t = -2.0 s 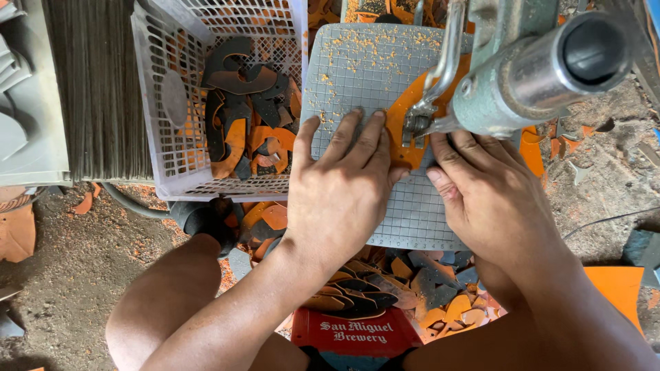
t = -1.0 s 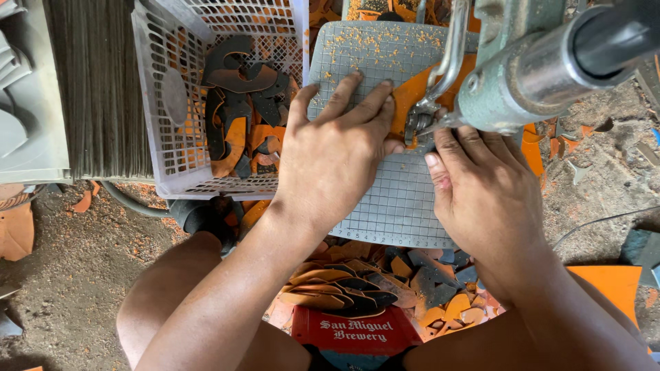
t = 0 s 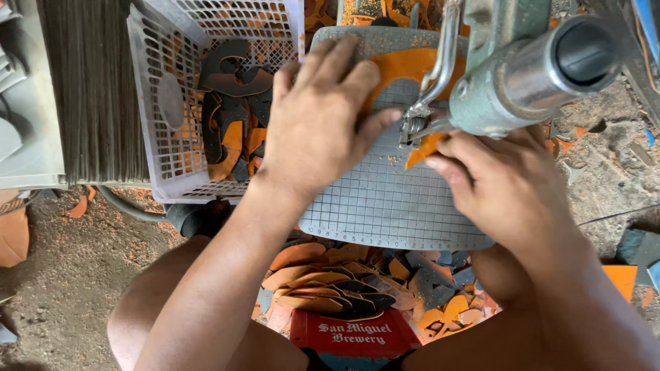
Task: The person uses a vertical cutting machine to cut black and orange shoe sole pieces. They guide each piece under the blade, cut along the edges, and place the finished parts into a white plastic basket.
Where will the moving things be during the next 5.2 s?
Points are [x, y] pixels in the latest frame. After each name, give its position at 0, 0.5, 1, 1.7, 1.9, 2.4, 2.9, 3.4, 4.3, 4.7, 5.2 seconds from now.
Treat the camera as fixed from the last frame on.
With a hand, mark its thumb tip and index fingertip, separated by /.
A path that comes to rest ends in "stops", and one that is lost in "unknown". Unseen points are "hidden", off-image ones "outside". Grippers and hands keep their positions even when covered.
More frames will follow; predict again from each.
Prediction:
curved orange sole piece: [404, 64] [209, 125] stops
curved black sole piece: hidden hidden hidden [409, 175] [387, 159] [392, 175] [395, 168] [403, 167] [412, 159] [412, 156] [399, 161]
left hand: [385, 108]/[368, 75] [170, 99]/[126, 90] [151, 137]/[134, 138] [317, 174]/[318, 158] [344, 201]/[354, 173] [355, 196]/[352, 154] [359, 182]/[357, 141] [373, 193]/[359, 153] [398, 190]/[377, 169] [408, 185]/[389, 168] [359, 211]/[358, 167]
right hand: [432, 162]/[442, 148] [526, 169]/[539, 162] [377, 223]/[379, 208] [423, 210]/[403, 178] [395, 223]/[389, 190] [446, 215]/[437, 193] [445, 202]/[436, 186] [464, 183]/[454, 169] [462, 128]/[476, 110] [486, 86]/[500, 73] [421, 190]/[437, 163]

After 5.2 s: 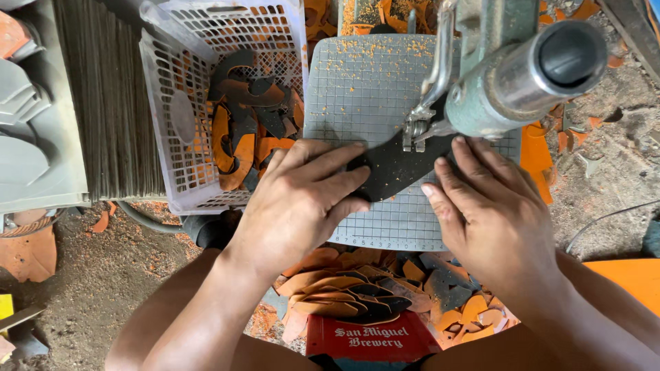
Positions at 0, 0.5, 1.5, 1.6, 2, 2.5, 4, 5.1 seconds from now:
curved black sole piece: [404, 163] [405, 161] [407, 142] [407, 142] [404, 134] [406, 129] [394, 106] [388, 99]
left hand: [367, 213]/[364, 171] [391, 222]/[373, 190] [423, 214]/[399, 197] [425, 212]/[400, 197] [438, 209]/[405, 182] [385, 203]/[386, 156] [383, 193]/[386, 148] [381, 187]/[385, 143]
right hand: [428, 190]/[442, 163] [430, 180]/[446, 153] [437, 146]/[444, 133] [437, 144]/[441, 129] [435, 135]/[438, 110] [406, 204]/[427, 181] [434, 181]/[441, 156] [439, 163]/[442, 142]

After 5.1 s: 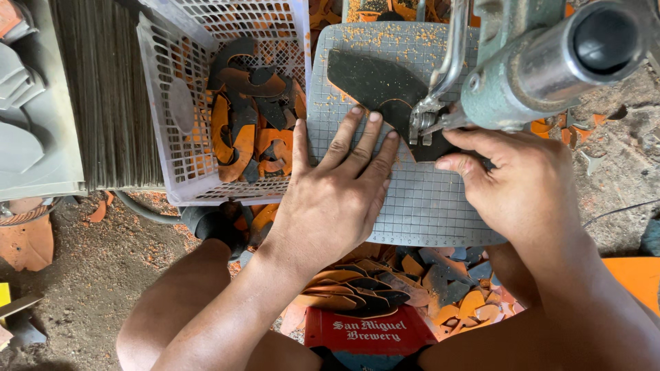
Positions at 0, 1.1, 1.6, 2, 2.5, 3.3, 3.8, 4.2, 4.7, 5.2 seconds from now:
curved black sole piece: [394, 91] [383, 82] [377, 77] [373, 66] [246, 42] [207, 133] stops
curved orange sole piece: hidden hidden hidden hidden hidden hidden [384, 248] [427, 174] [434, 162] [429, 162]
left hand: [385, 181]/[390, 136] [384, 182]/[396, 136] [385, 176]/[396, 133] [383, 170]/[391, 122] [247, 94]/[207, 55] [193, 181]/[157, 156] [287, 168]/[282, 145] [372, 219]/[373, 192] [385, 200]/[385, 180] [388, 198]/[387, 179]
right hand: [444, 158]/[448, 136] [440, 142]/[458, 99] [448, 124]/[460, 101] [461, 108]/[465, 92] unknown

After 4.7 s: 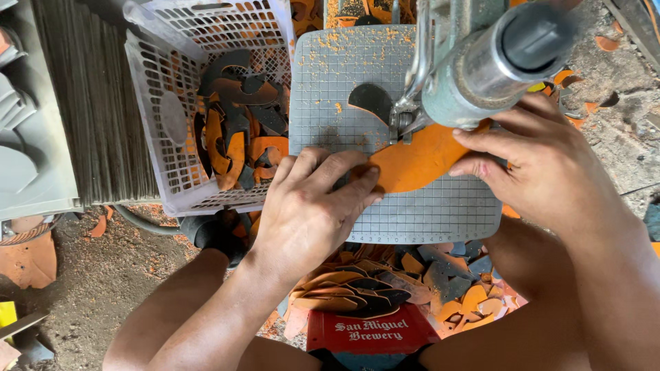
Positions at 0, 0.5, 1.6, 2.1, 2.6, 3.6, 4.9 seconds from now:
curved orange sole piece: [421, 160] [416, 160] [406, 151] [405, 150] [404, 144] [405, 142] [401, 131]
left hand: [374, 199]/[373, 179] [377, 197]/[374, 179] [352, 158]/[331, 127] [348, 138]/[319, 104] [353, 114]/[321, 87] [393, 186]/[366, 132] [377, 134]/[380, 87]
right hand: [469, 171]/[463, 139] [468, 162]/[463, 142] [431, 183]/[456, 152] [417, 184]/[455, 162] [401, 185]/[450, 176] [434, 216]/[432, 176] [387, 200]/[407, 158]

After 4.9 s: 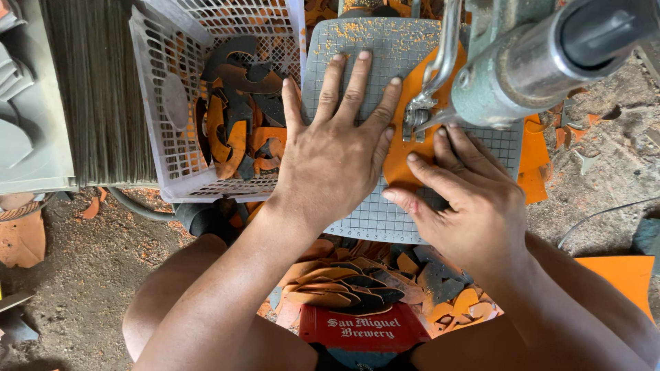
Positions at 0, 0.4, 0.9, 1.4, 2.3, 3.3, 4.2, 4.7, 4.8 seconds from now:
curved orange sole piece: [412, 129] [408, 119] [405, 109] [407, 111] [410, 97] [417, 83] [273, 39] [208, 126] [208, 126]
left hand: [387, 130]/[393, 83] [391, 122]/[399, 74] [397, 164]/[376, 120] [407, 176]/[380, 135] [399, 154]/[384, 108] [397, 136]/[390, 80] [268, 89]/[234, 58] [154, 150]/[133, 148] [158, 160]/[136, 155]
right hand: [393, 198]/[416, 157] [383, 188]/[412, 151] [401, 191]/[432, 140] [436, 171]/[439, 134] [429, 159]/[438, 120] [432, 151]/[439, 112] [491, 120]/[518, 97] [341, 232]/[353, 210] [308, 235]/[323, 214]

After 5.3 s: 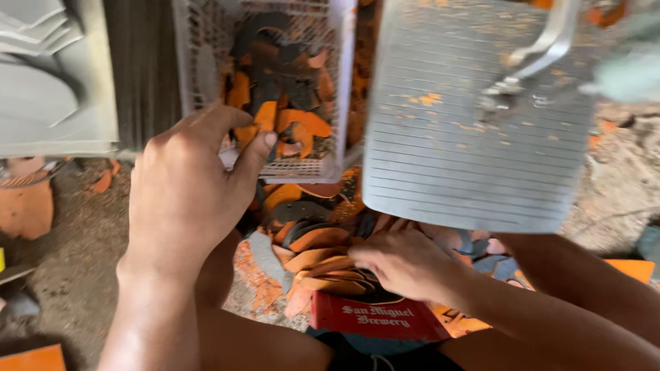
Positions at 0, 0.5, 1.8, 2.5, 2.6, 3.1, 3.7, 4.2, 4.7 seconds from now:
curved black sole piece: hidden [457, 157] [444, 152] [455, 147] [457, 147] [456, 143] [457, 141] [443, 147] [447, 139]
left hand: [272, 139]/[249, 124] [404, 204]/[404, 155] [418, 175]/[413, 129] [441, 180]/[418, 148] [443, 179]/[419, 147] [454, 174]/[436, 146] [446, 186]/[436, 134] [414, 202]/[409, 163] [441, 206]/[419, 168]
right hand: [363, 260]/[351, 252] [517, 198]/[496, 178] [496, 185]/[487, 172] [527, 143]/[517, 136] [527, 136]/[521, 130] [546, 90]/[564, 87] [503, 139]/[513, 121] [473, 160]/[490, 129] [476, 145]/[487, 120]

